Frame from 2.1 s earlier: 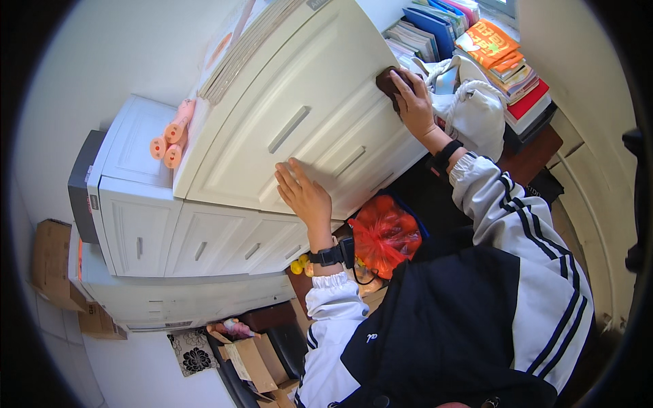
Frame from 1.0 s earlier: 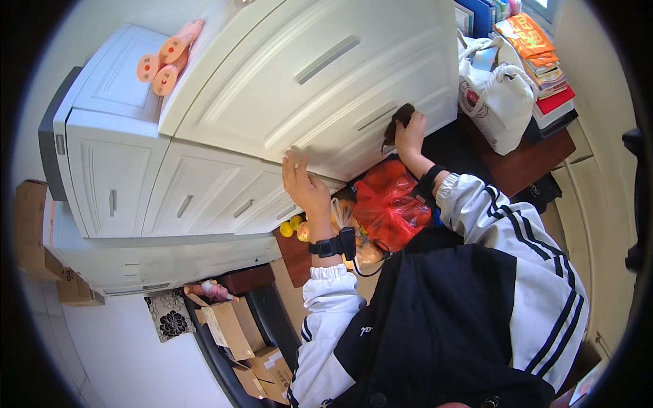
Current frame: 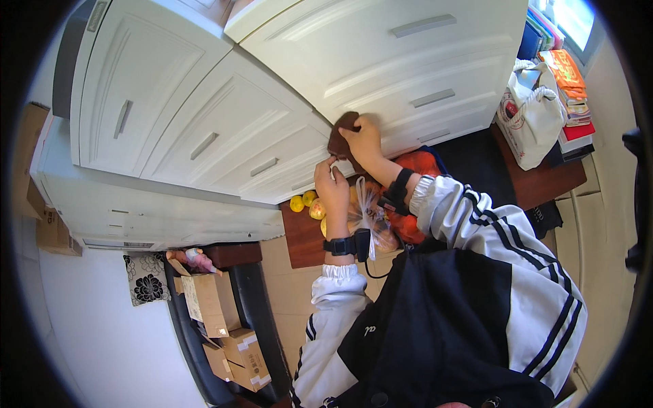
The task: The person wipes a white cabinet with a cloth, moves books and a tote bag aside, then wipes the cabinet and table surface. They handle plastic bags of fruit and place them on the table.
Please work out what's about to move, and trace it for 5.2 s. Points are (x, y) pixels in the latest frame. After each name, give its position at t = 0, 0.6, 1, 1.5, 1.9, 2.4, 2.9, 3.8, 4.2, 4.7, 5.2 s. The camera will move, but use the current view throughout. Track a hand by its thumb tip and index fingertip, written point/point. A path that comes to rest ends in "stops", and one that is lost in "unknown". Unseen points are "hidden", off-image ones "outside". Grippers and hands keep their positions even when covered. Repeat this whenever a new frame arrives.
brown cloth: (343, 136) (349, 154) (344, 101) (350, 138) (366, 110) (376, 125) (378, 117) (375, 120) (359, 104) (401, 114) (467, 94)
left hand: (333, 168)/(333, 158) (348, 149)/(336, 136) (354, 116)/(356, 102) (358, 153)/(369, 141) (372, 124)/(384, 107) (388, 137)/(400, 124) (396, 130)/(406, 115) (389, 135)/(401, 125) (378, 120)/(388, 106) (415, 129)/(424, 116) (477, 108)/(485, 102)
right hand: (340, 130)/(353, 128) (351, 141)/(343, 138) (410, 126)/(403, 118) (450, 129)/(441, 125) (450, 113)/(443, 89) (450, 117)/(449, 93) (452, 116)/(450, 93) (460, 119)/(458, 101) (461, 120)/(458, 105) (466, 126)/(463, 113) (488, 124)/(484, 115)

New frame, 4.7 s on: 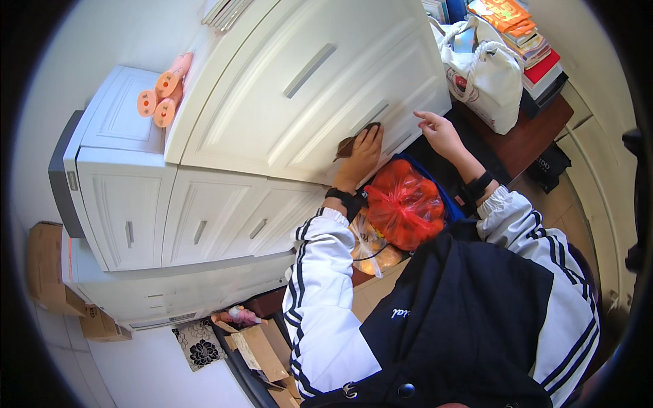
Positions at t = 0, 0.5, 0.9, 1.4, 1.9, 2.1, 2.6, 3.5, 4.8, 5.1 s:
brown cloth: (356, 140) (413, 90) (432, 92) (409, 67) (403, 84) (404, 84) (405, 82) (405, 76) (372, 118) (380, 108)
left hand: (375, 148)/(379, 132) (428, 99)/(434, 88) (434, 113)/(428, 81) (341, 141)/(325, 126) (344, 141)/(330, 125) (344, 140)/(330, 125) (344, 140)/(330, 125) (341, 143)/(327, 125) (339, 146)/(309, 131) (337, 149)/(310, 131)
right hand: (422, 125)/(415, 112) (446, 111)/(439, 102) (430, 97)/(428, 87) (414, 83)/(394, 69) (403, 97)/(380, 81) (403, 98)/(381, 82) (403, 95)/(388, 78) (405, 89)/(391, 74) (348, 155)/(349, 152) (361, 141)/(360, 136)

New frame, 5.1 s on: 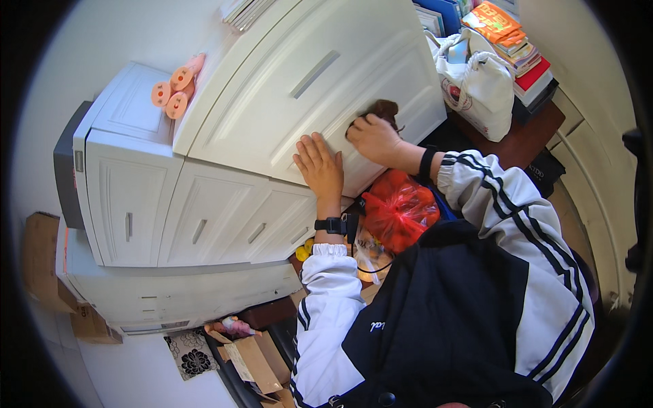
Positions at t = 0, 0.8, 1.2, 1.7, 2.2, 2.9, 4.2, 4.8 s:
brown cloth: (379, 114) (426, 103) (441, 142) (426, 148) (437, 108) (399, 143) (381, 157) (427, 117)
left hand: (339, 153)/(314, 134) (342, 154)/(314, 134) (424, 144)/(414, 137) (426, 142)/(429, 142) (380, 172)/(383, 172) (360, 196)/(364, 194) (343, 189)/(345, 187) (376, 128)/(371, 118)
right hand: (361, 144)/(360, 140) (434, 105)/(422, 98) (455, 125)/(441, 116) (432, 158)/(427, 136) (431, 108)/(442, 99) (392, 155)/(393, 147) (399, 163)/(390, 148) (434, 107)/(438, 108)

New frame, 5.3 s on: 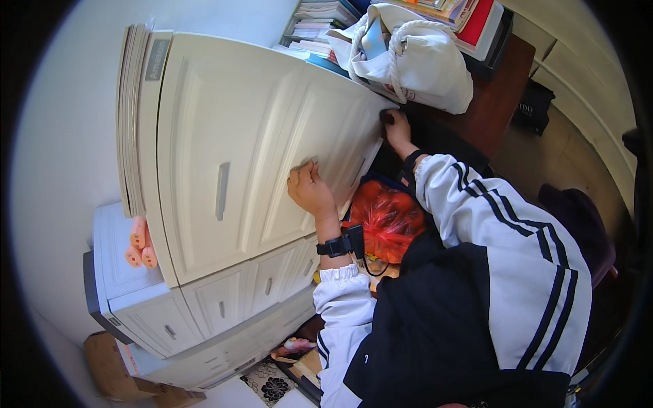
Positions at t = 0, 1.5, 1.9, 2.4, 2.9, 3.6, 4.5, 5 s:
brown cloth: (387, 119) (389, 131) (380, 155) (378, 166) (376, 166) (364, 183) (317, 228) (341, 219)
left hand: (314, 167)/(312, 164) (313, 173)/(313, 168) (321, 169)/(316, 162) (345, 242)/(342, 237) (344, 256)/(342, 253) (340, 262)/(338, 259) (335, 252)/(333, 247) (326, 231)/(333, 222)
right hand: (386, 121)/(386, 111) (387, 140)/(394, 121) (374, 163)/(379, 157) (380, 171)/(381, 165) (382, 171)/(380, 165) (368, 193)/(370, 189) (324, 232)/(316, 220) (340, 208)/(331, 214)

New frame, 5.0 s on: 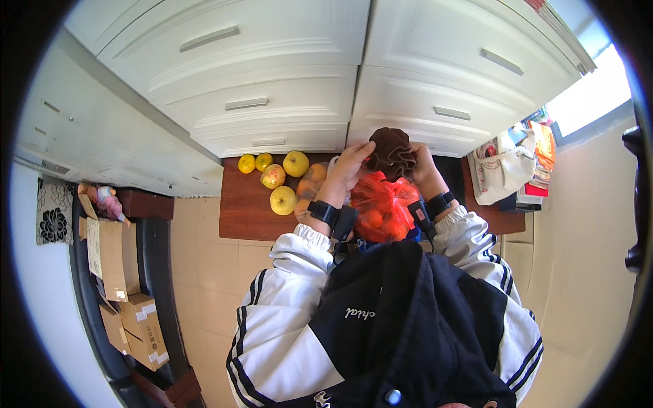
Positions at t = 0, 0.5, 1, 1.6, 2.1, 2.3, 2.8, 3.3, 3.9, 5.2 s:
brown cloth: (391, 153) (414, 157) (462, 152) (435, 145) (412, 142) (400, 141) (368, 154) (416, 148) (414, 157) (411, 161)
left hand: (371, 144)/(379, 146) (414, 161)/(418, 153) (354, 138)/(349, 135) (355, 133)/(355, 139) (354, 141)/(357, 142) (356, 141)/(359, 140) (342, 133)/(343, 132) (356, 140)/(356, 144) (364, 144)/(366, 144) (366, 184)/(360, 178)
right hand: (401, 148)/(386, 141) (416, 152)/(414, 144) (460, 149)/(471, 149) (428, 148)/(434, 144) (407, 148)/(412, 142) (393, 149)/(397, 143) (369, 152)/(371, 143) (413, 157)/(416, 147) (418, 158)/(416, 148) (407, 164)/(407, 162)

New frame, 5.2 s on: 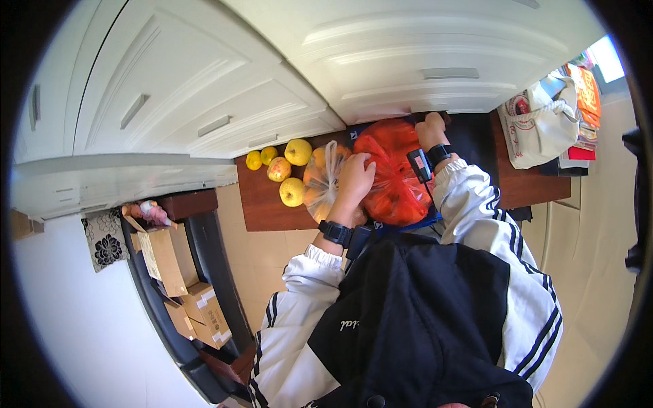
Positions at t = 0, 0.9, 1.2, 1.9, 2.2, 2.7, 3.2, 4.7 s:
brown cloth: (433, 118) (395, 116) (400, 115) (464, 192) (469, 192) hidden hidden (435, 234)
red plastic bag of oranges: (394, 172) (394, 172) (394, 172) (395, 171) (393, 171) (392, 174) (386, 174) (355, 180)
blue patterned fabric bag: (425, 217) (425, 217) (425, 217) (425, 217) (425, 217) (425, 217) (404, 185) (396, 179)
left hand: (373, 163)/(367, 156) (327, 174)/(328, 169) (324, 160)/(327, 157) (397, 174)/(390, 151) (387, 165)/(384, 153) (369, 168)/(376, 163) (349, 182)/(353, 175) (304, 168)/(304, 169)
right hand: (429, 123)/(429, 119) (387, 126)/(392, 122) (417, 122)/(413, 113) (479, 177)/(472, 177) (483, 168)/(475, 172) (465, 160)/(477, 142) (424, 145)/(422, 126) (430, 213)/(432, 212)

